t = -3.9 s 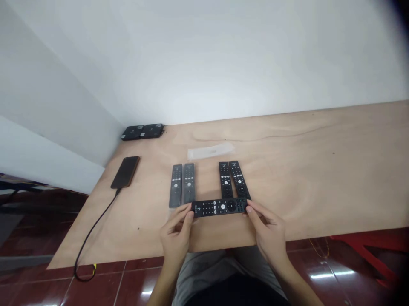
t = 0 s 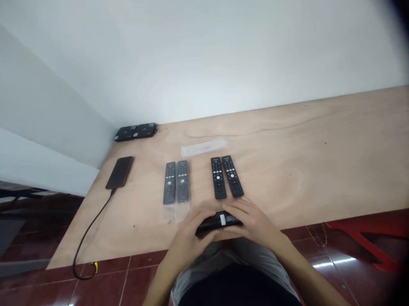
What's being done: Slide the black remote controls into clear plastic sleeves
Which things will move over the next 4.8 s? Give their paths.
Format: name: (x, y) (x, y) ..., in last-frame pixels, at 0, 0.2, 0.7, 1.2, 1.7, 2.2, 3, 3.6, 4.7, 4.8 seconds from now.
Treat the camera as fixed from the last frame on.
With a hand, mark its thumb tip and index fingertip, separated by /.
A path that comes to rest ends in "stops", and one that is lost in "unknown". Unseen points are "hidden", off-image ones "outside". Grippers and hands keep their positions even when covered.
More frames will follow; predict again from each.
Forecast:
black remote control: (222, 220) (221, 220) (228, 214) (227, 215) (226, 217) (220, 222) (223, 224) (225, 218) (236, 222) (250, 220)
black battery cover: (208, 224) (206, 224) (196, 214) (196, 217) (204, 222) (206, 226) hidden hidden hidden hidden
clear plastic sleeve: (204, 147) (204, 147) (204, 147) (204, 147) (204, 147) (204, 147) (204, 147) (206, 146) (204, 164) (204, 189)
left hand: (216, 230)/(216, 215) (211, 232)/(212, 212) (197, 221)/(196, 204) (195, 224)/(194, 207) (212, 227)/(214, 207) (213, 232)/(216, 218) (216, 215)/(219, 222) (194, 157)/(195, 155) (182, 172)/(186, 172) (176, 199)/(184, 195)
right hand: (224, 229)/(220, 209) (225, 227)/(219, 212) (235, 220)/(229, 205) (234, 221)/(228, 205) (230, 223)/(224, 209) (225, 229)/(219, 214) (226, 230)/(223, 213) (228, 223)/(225, 209) (240, 227)/(233, 211) (254, 227)/(247, 211)

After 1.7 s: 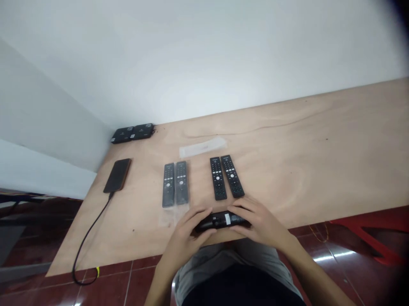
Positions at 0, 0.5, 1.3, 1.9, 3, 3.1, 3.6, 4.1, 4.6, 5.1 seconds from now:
black remote control: (226, 219) (221, 225) (224, 227) (226, 220) (237, 223) (251, 222) (269, 212) (262, 218) (269, 216) (267, 219)
clear plastic sleeve: (203, 146) (203, 146) (203, 146) (205, 146) (203, 165) (204, 192) (202, 225) stops
left hand: (213, 229)/(214, 209) (214, 234)/(216, 220) (216, 217)/(220, 224) (193, 158)/(194, 155) (180, 174)/(184, 174) (174, 203)/(183, 198) (189, 236)/(200, 228) (226, 228)/(229, 232) (240, 226)/(236, 232) (235, 228)/(237, 235)
right hand: (231, 224)/(224, 211) (226, 231)/(220, 217) (227, 232)/(223, 215) (229, 225)/(225, 211) (241, 229)/(234, 213) (255, 228)/(248, 212) (270, 219)/(262, 205) (266, 226)/(252, 207) (274, 226)/(261, 208) (271, 229)/(258, 209)

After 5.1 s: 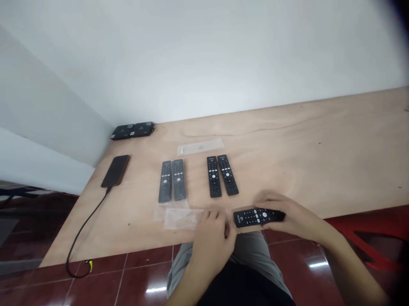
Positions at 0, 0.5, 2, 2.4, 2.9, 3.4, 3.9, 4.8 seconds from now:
black remote control: (259, 217) (255, 215) (253, 220) (252, 215) (252, 211) (253, 214) stops
left hand: (228, 224)/(230, 231) (225, 223)/(231, 229) (224, 229)/(229, 234) (224, 225)/(231, 231) (221, 229)/(225, 227) (220, 229)/(225, 227) (221, 229)/(226, 228) (224, 229)/(229, 224)
right hand: (262, 226)/(251, 207) (259, 225)/(247, 208) (255, 230)/(241, 213) (256, 224)/(243, 208) (257, 222)/(243, 204) (258, 221)/(244, 204) (256, 222)/(241, 204) (257, 224)/(238, 205)

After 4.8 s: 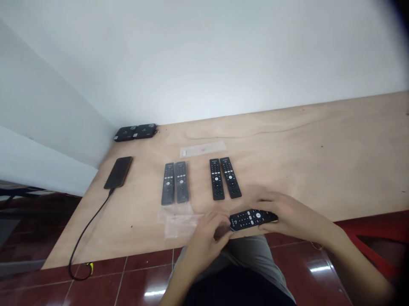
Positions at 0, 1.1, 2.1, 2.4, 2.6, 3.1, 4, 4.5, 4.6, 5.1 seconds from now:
black remote control: (254, 218) (247, 220) (236, 222) (231, 221) (230, 221) (213, 224) (214, 227) (228, 230) (230, 236) (207, 206)
clear plastic sleeve: (196, 226) (194, 223) (197, 227) (200, 226) (199, 227) (201, 226) (215, 226) (228, 230) (231, 236) (210, 212)
left hand: (228, 232)/(232, 227) (229, 230)/(229, 217) (225, 233)/(229, 217) (228, 229)/(233, 214) (225, 229)/(230, 215) (231, 224)/(236, 209) (235, 228)/(239, 211) (224, 237)/(236, 222) (224, 240)/(235, 226) (204, 205)/(218, 206)
right hand: (260, 227)/(242, 208) (249, 230)/(240, 212) (241, 233)/(230, 214) (238, 234)/(230, 201) (255, 214)/(249, 196) (239, 218)/(232, 209) (246, 208)/(243, 204) (241, 229)/(235, 224) (239, 240)/(246, 247) (215, 222)/(220, 235)

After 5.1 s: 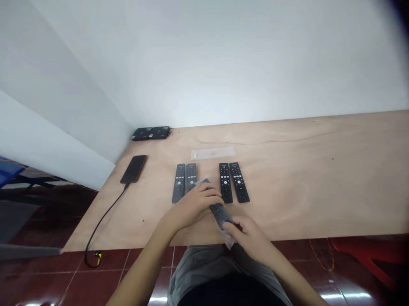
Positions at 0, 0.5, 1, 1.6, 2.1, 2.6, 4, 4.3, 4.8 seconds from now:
black remote control: (216, 207) (205, 189) (202, 178) stops
clear plastic sleeve: (219, 212) (207, 196) (202, 184) stops
black remote control: (226, 183) (226, 183) (226, 183) (226, 183) (224, 185) (221, 192) (223, 206) stops
left hand: (213, 206)/(227, 207) (202, 187)/(210, 186) (202, 187)/(207, 182) (204, 207)/(209, 211) (206, 209)/(209, 216) (207, 210)/(209, 217) (200, 207)/(198, 202) (199, 207)/(198, 204) (197, 206)/(196, 207)
right hand: (223, 222)/(228, 237) (215, 209)/(211, 215) (214, 212)/(212, 218) (224, 208)/(220, 195) (223, 207)/(221, 198) (228, 209)/(228, 195) (247, 206)/(248, 201) stops

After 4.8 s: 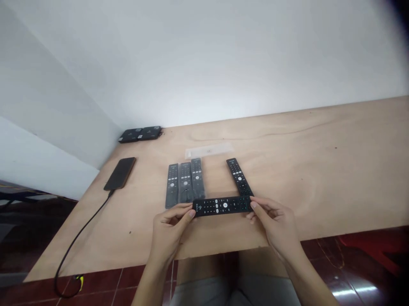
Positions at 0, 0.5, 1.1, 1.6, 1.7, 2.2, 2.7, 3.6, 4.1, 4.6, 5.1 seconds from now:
black remote control: (222, 206) (221, 206) (221, 206) (222, 206) (222, 206) (226, 215) (223, 206) (216, 179) (219, 177) (223, 175) (224, 174)
black battery cover: hidden hidden hidden hidden hidden (208, 220) (205, 208) (202, 178) (205, 178) (197, 173) (191, 171)
left hand: (194, 210)/(192, 211) (193, 211)/(191, 211) (194, 210)/(192, 212) (194, 210)/(191, 208) (196, 213)/(191, 199) (205, 233)/(207, 219) (214, 208)/(211, 200) (212, 179)/(212, 184) (212, 184)/(211, 172) (205, 182)/(204, 167) (192, 178)/(192, 163)
right hand: (252, 202)/(249, 198) (252, 202)/(249, 198) (252, 203)/(249, 198) (252, 203)/(249, 198) (252, 203)/(250, 196) (245, 216)/(243, 210) (231, 216)/(228, 192) (221, 185)/(217, 171) (224, 185)/(221, 172) (227, 183)/(223, 171) (230, 179)/(225, 169)

